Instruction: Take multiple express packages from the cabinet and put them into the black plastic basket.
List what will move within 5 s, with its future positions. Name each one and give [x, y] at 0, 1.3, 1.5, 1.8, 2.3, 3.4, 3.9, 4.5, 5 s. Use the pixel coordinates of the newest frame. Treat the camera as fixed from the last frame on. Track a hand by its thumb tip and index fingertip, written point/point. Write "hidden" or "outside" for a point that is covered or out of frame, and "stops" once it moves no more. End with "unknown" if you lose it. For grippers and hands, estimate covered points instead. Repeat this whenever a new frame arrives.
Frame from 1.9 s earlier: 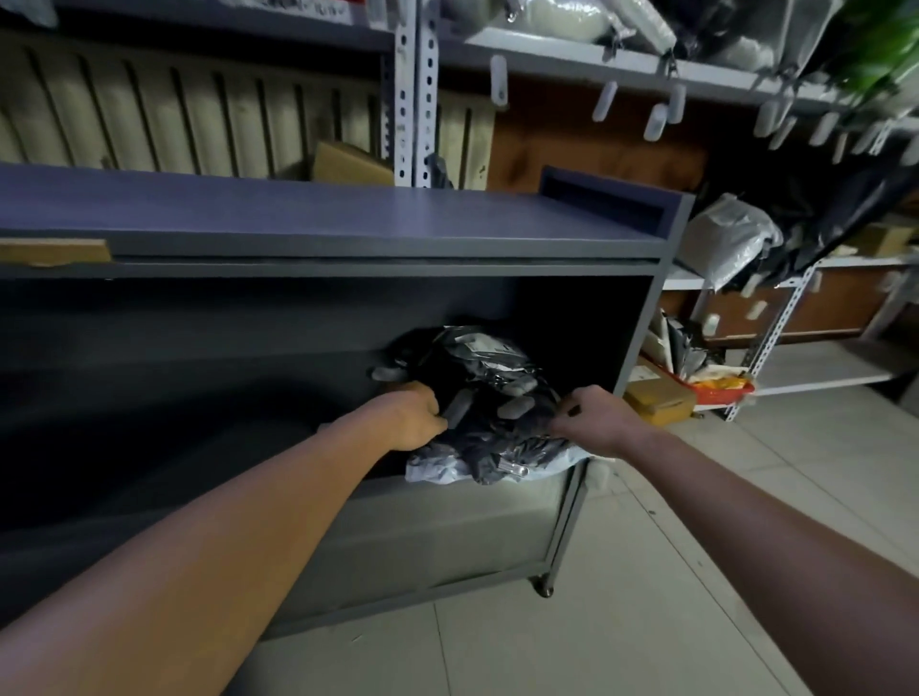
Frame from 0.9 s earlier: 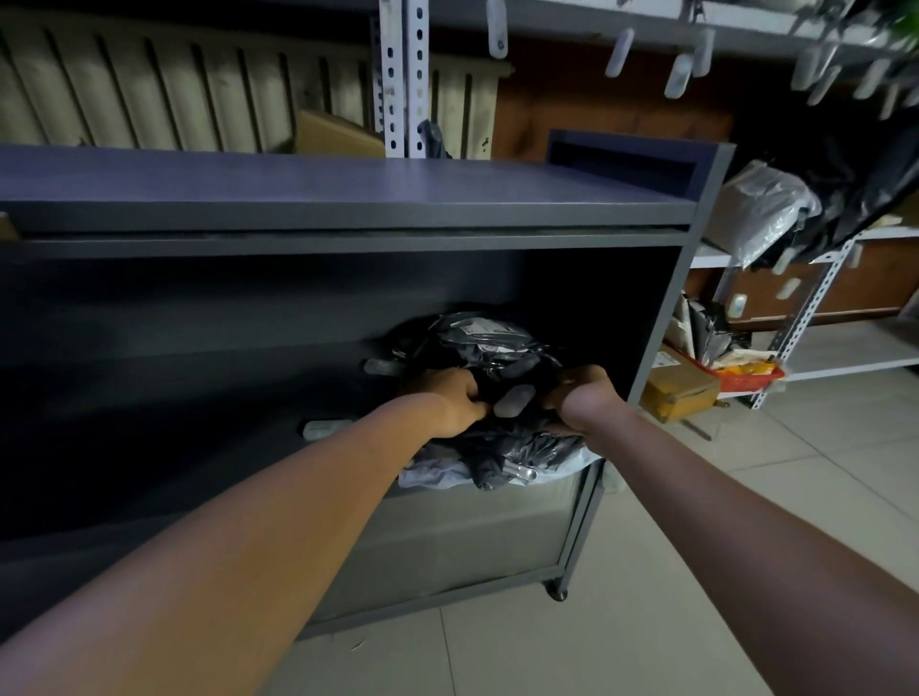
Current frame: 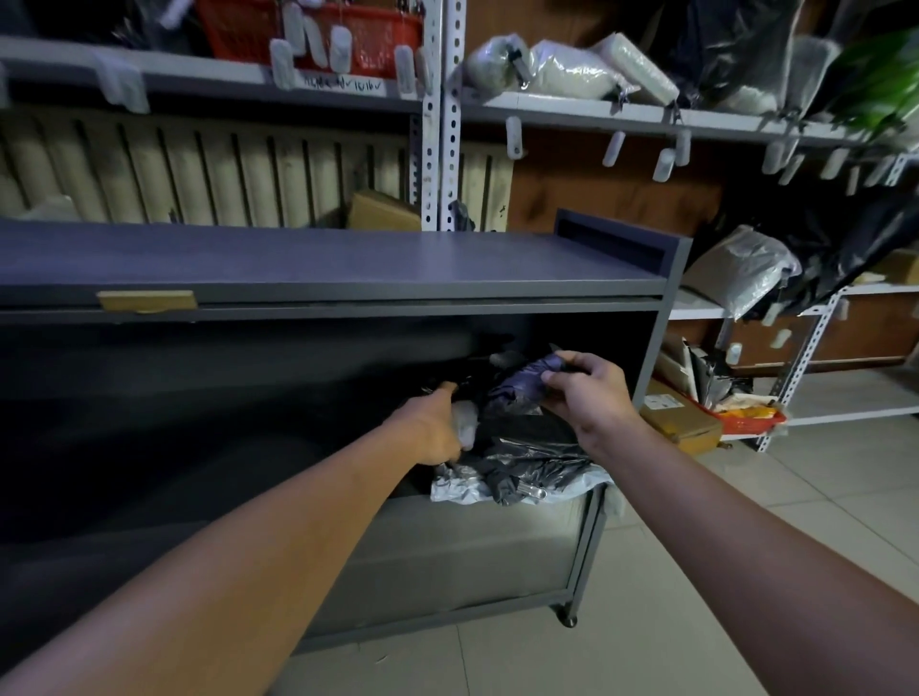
large dark gray mailer bag: [503, 390] [61, 504] [16, 535] outside outside outside outside outside outside
left hand: [453, 456]/[449, 379] [14, 483]/[29, 453] outside outside outside outside outside outside outside
right hand: [543, 380]/[546, 361] [89, 466]/[103, 405] [89, 503]/[109, 447] outside/[13, 527] outside outside/[54, 546] outside outside outside

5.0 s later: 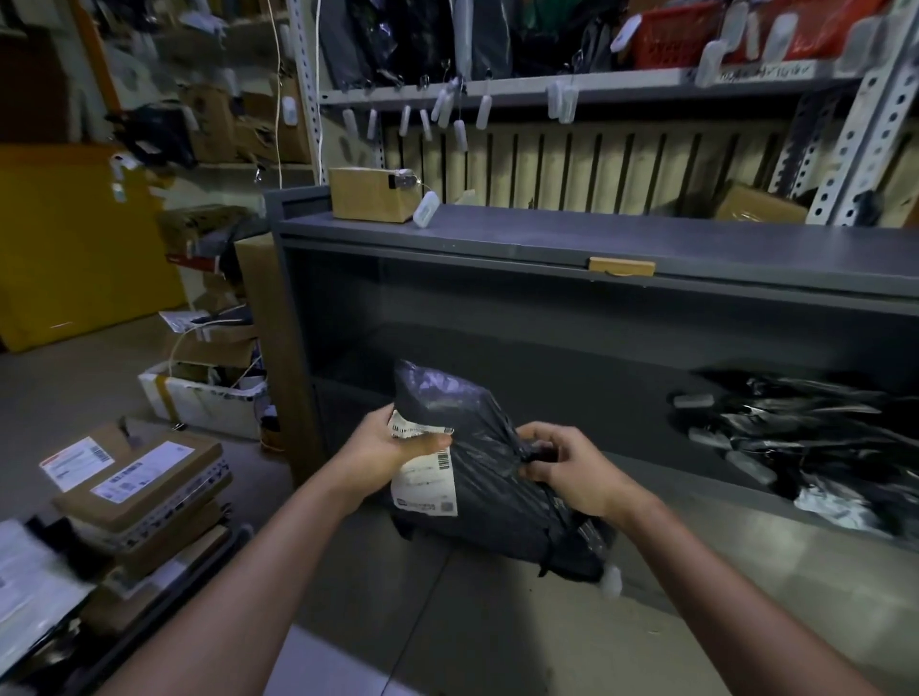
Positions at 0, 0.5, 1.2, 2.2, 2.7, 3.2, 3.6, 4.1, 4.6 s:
large dark gray mailer bag: [485, 474] [468, 381] [538, 407] [395, 470] [165, 480] outside outside outside outside
left hand: [453, 441]/[447, 417] [409, 378]/[408, 384] [424, 417]/[410, 397] [380, 454]/[381, 454] [173, 466]/[178, 454] outside outside outside outside
right hand: [523, 469]/[502, 450] [565, 377]/[582, 421] [550, 393]/[546, 373] [446, 441]/[450, 422] [276, 445]/[274, 423] [29, 499]/[40, 472] outside [25, 527]/[14, 527] [38, 541]/[31, 542]

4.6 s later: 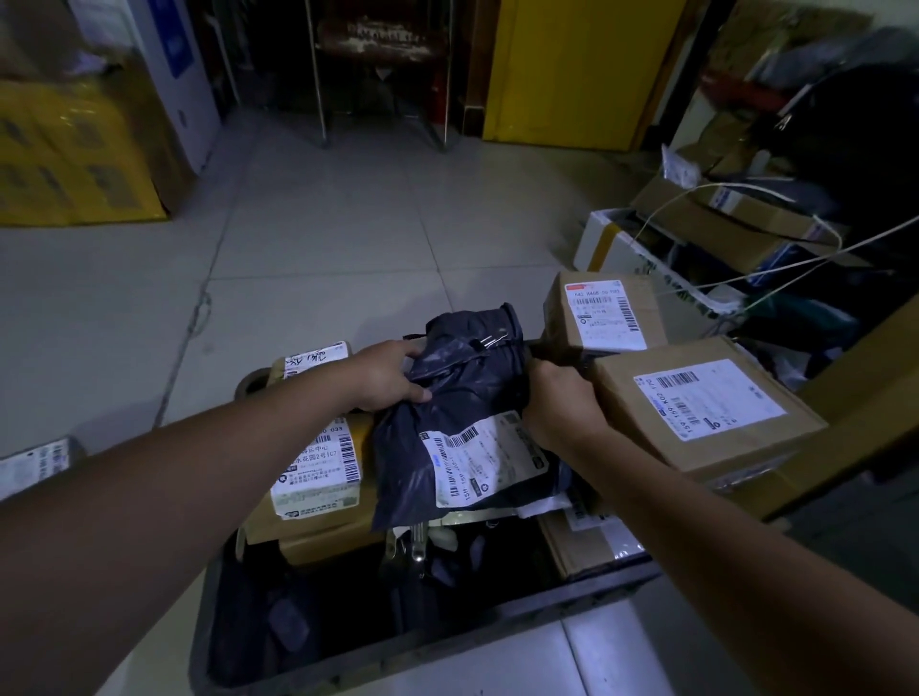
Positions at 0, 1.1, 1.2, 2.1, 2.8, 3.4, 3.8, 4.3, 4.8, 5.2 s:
large dark gray mailer bag: [459, 416] [889, 514] stops
left hand: [430, 396]/[428, 356] outside unknown

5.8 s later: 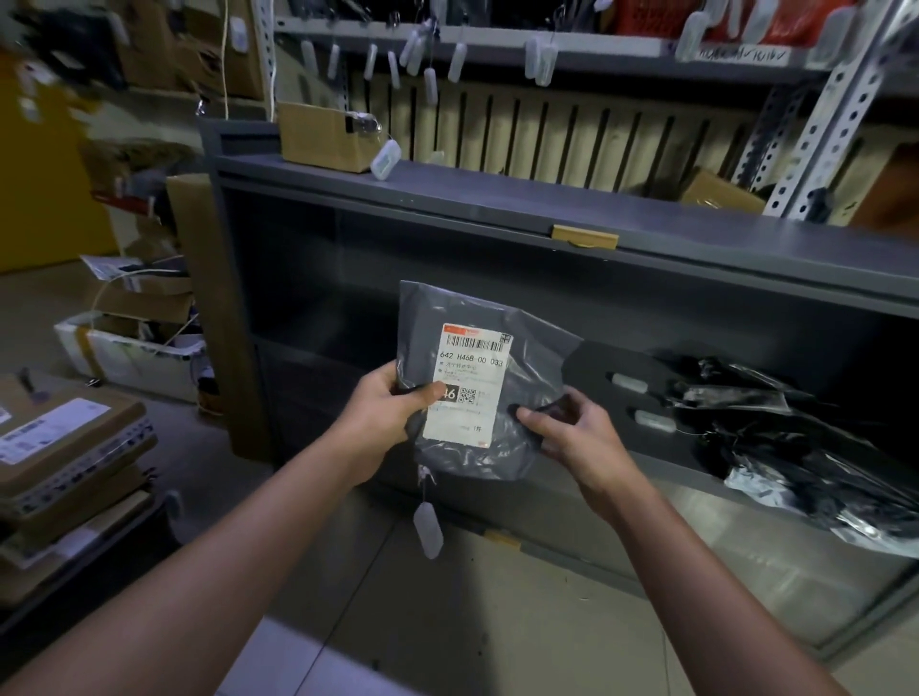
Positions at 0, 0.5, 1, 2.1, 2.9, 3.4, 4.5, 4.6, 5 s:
small gray mailer bag with H46 label: [481, 387] [479, 389] [457, 410] [483, 411] [443, 379] [413, 389] outside outside outside
left hand: [443, 391]/[445, 368] [432, 396]/[439, 391] [401, 415]/[425, 430] [426, 448]/[467, 410] [405, 421]/[401, 401] [367, 404]/[370, 384] outside outside outside
right hand: [515, 415]/[529, 391] [527, 417]/[524, 402] [511, 416]/[501, 401] [504, 410]/[497, 409] [480, 404]/[476, 392] [470, 403]/[473, 395] outside outside outside

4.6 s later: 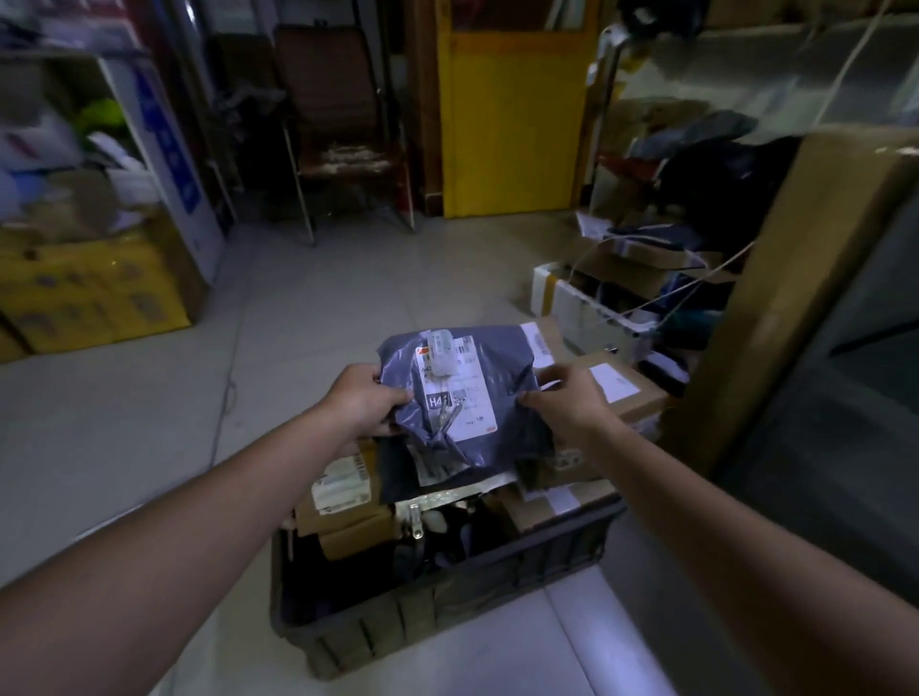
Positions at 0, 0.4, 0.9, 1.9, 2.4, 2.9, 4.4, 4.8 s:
small gray mailer bag with H46 label: [462, 395] [424, 407] [425, 412] [465, 442] stops
left hand: [410, 392]/[410, 384] [390, 411]/[386, 401] [395, 418]/[385, 410] [606, 399]/[594, 381] outside unknown
right hand: [520, 394]/[526, 388] [478, 404]/[477, 404] [480, 410]/[480, 417] [733, 423]/[738, 430] unknown

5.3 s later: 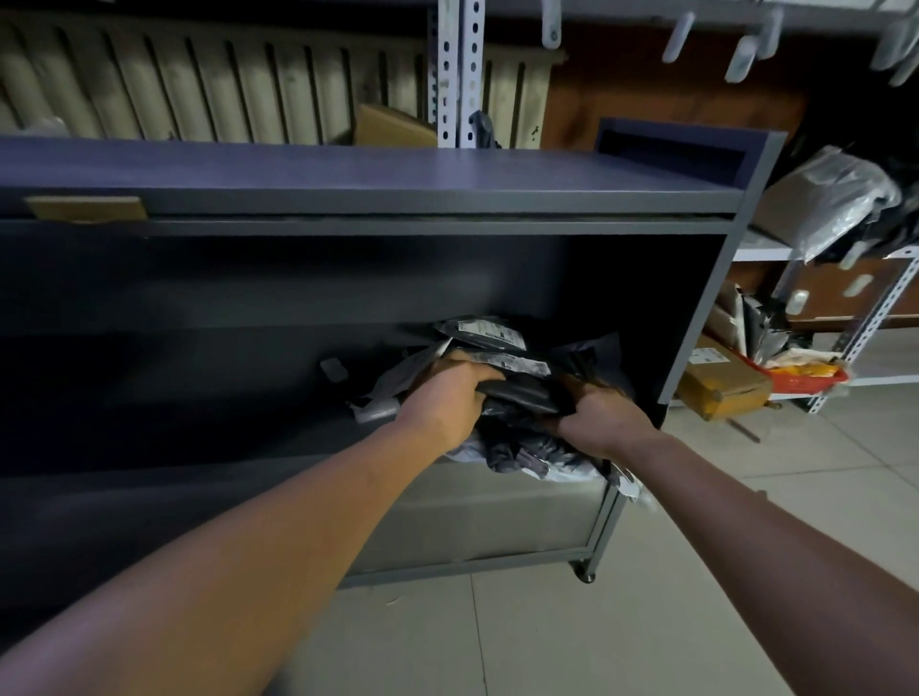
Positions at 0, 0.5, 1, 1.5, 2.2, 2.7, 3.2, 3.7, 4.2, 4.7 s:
black mailer bag with white and red label: [524, 385] [519, 368] [515, 319] [373, 349] outside outside outside outside outside outside
left hand: [476, 384]/[505, 369] [471, 351]/[464, 352] [463, 330]/[450, 322] [282, 312]/[276, 318] outside outside outside outside outside outside
right hand: [544, 415]/[540, 375] [586, 382]/[564, 346] [611, 316]/[610, 270] [453, 365]/[444, 296] outside outside outside outside outside outside

